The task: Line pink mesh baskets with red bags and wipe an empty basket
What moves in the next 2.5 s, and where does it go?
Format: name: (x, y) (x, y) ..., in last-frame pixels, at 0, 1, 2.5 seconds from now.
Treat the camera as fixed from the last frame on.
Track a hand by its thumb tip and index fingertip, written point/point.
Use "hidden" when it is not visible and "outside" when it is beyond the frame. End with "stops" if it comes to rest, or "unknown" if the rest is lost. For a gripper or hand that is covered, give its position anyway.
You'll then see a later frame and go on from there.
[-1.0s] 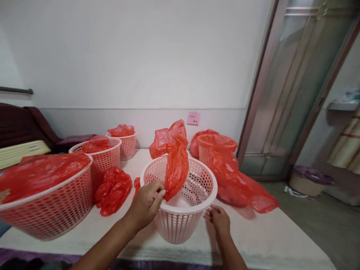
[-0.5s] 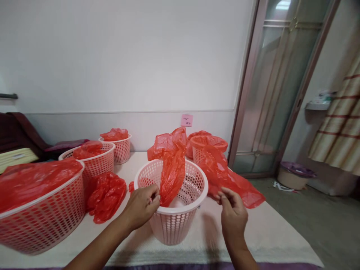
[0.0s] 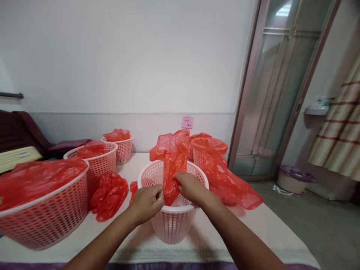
red plastic bag: (173, 161) (175, 176) (169, 186)
left hand: (161, 196)/(159, 201) (165, 194)/(162, 202) (148, 191)/(147, 192)
right hand: (182, 184)/(175, 181) (191, 171)/(184, 164) (177, 225)/(163, 205)

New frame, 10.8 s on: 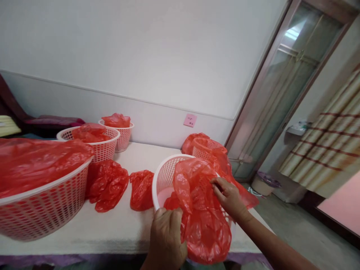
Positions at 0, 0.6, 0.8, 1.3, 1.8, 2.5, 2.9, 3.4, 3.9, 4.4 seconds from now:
pink mesh basket: (188, 201) (193, 202) (195, 199) (193, 196) (193, 191) (194, 192) (193, 195) (193, 194) (188, 193) (186, 194)
red plastic bag: (200, 206) (202, 209) (201, 201) (195, 190) (194, 185) (197, 186) (197, 184) (191, 184) (190, 186) (187, 182)
left hand: (177, 223)/(185, 215) (179, 231)/(187, 213) (177, 216)/(182, 201) (173, 198)/(174, 189) (172, 193)/(172, 184) (184, 203)/(182, 191) (181, 200)/(177, 195) (191, 208)/(188, 211) (213, 214)/(207, 215) (183, 212)/(180, 214)
right hand: (213, 184)/(210, 186) (220, 186)/(216, 186) (220, 183)/(216, 183) (214, 175)/(210, 174) (213, 173)/(208, 173) (216, 190)/(210, 180) (222, 186)/(214, 180) (219, 185)/(212, 180) (213, 183)/(207, 178) (217, 186)/(213, 182)

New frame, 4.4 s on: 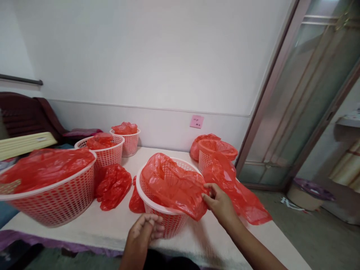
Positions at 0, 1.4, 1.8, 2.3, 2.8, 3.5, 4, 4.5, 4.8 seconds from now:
pink mesh basket: (170, 200) (159, 219) (158, 218) (157, 217) (157, 216) (155, 216) (157, 215) (155, 216) (158, 216)
red plastic bag: (173, 187) (159, 225) (156, 229) (153, 233) (154, 229) (153, 220) (158, 217) (160, 217) (160, 217)
left hand: (156, 216)/(158, 219) (181, 193)/(185, 185) (178, 204)/(175, 203) (175, 203)/(171, 200) (170, 190)/(167, 188) (181, 167)/(178, 169) (182, 165)/(175, 168) (183, 165)/(175, 168) (186, 166)/(180, 168)
right hand: (203, 193)/(203, 188) (200, 227)/(199, 208) (201, 225)/(198, 209) (201, 226)/(197, 210) (201, 227)/(197, 212) (197, 225)/(194, 215) (207, 202)/(205, 199) (201, 200)/(201, 202) (204, 180)/(204, 179)

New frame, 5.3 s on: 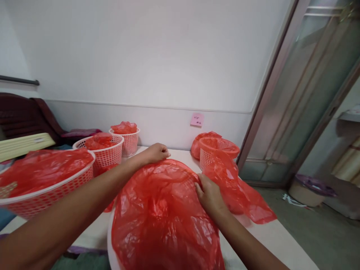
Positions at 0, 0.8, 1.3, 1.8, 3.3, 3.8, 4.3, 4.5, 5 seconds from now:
pink mesh basket: (163, 214) (158, 220) (156, 221) (169, 210) (166, 200) stops
red plastic bag: (164, 214) (162, 221) (160, 220) (175, 208) (171, 188) (170, 186) (168, 185) stops
left hand: (172, 154)/(166, 158) (163, 172)/(154, 179) (152, 165)/(143, 170) (137, 168)/(132, 175) (132, 182)/(132, 185) (132, 180)/(131, 182) (134, 190)/(138, 193) (146, 188)/(146, 202) (140, 202)/(136, 207)
right hand: (198, 183)/(195, 183) (195, 186)/(193, 187) (194, 187)/(192, 188) (201, 184)/(201, 185) (197, 179)/(197, 180) (201, 176)/(196, 180) (196, 201)/(196, 207) (193, 201)/(194, 206) (194, 203)/(195, 205)

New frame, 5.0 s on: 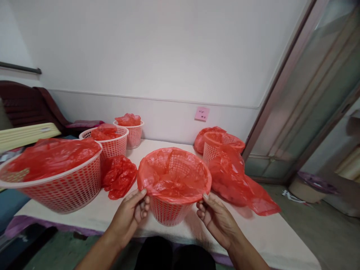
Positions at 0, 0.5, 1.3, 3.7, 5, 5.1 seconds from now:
red plastic bag: (174, 176) (175, 178) (174, 178) (180, 204) (173, 178) (173, 178)
left hand: (149, 191)/(146, 195) (150, 201)/(151, 197) (134, 190)/(133, 192) unknown
right hand: (203, 193)/(203, 195) (202, 198)/(202, 195) (216, 198)/(216, 192) (186, 190)/(179, 186) (208, 192)/(205, 185) (208, 192)/(204, 185)

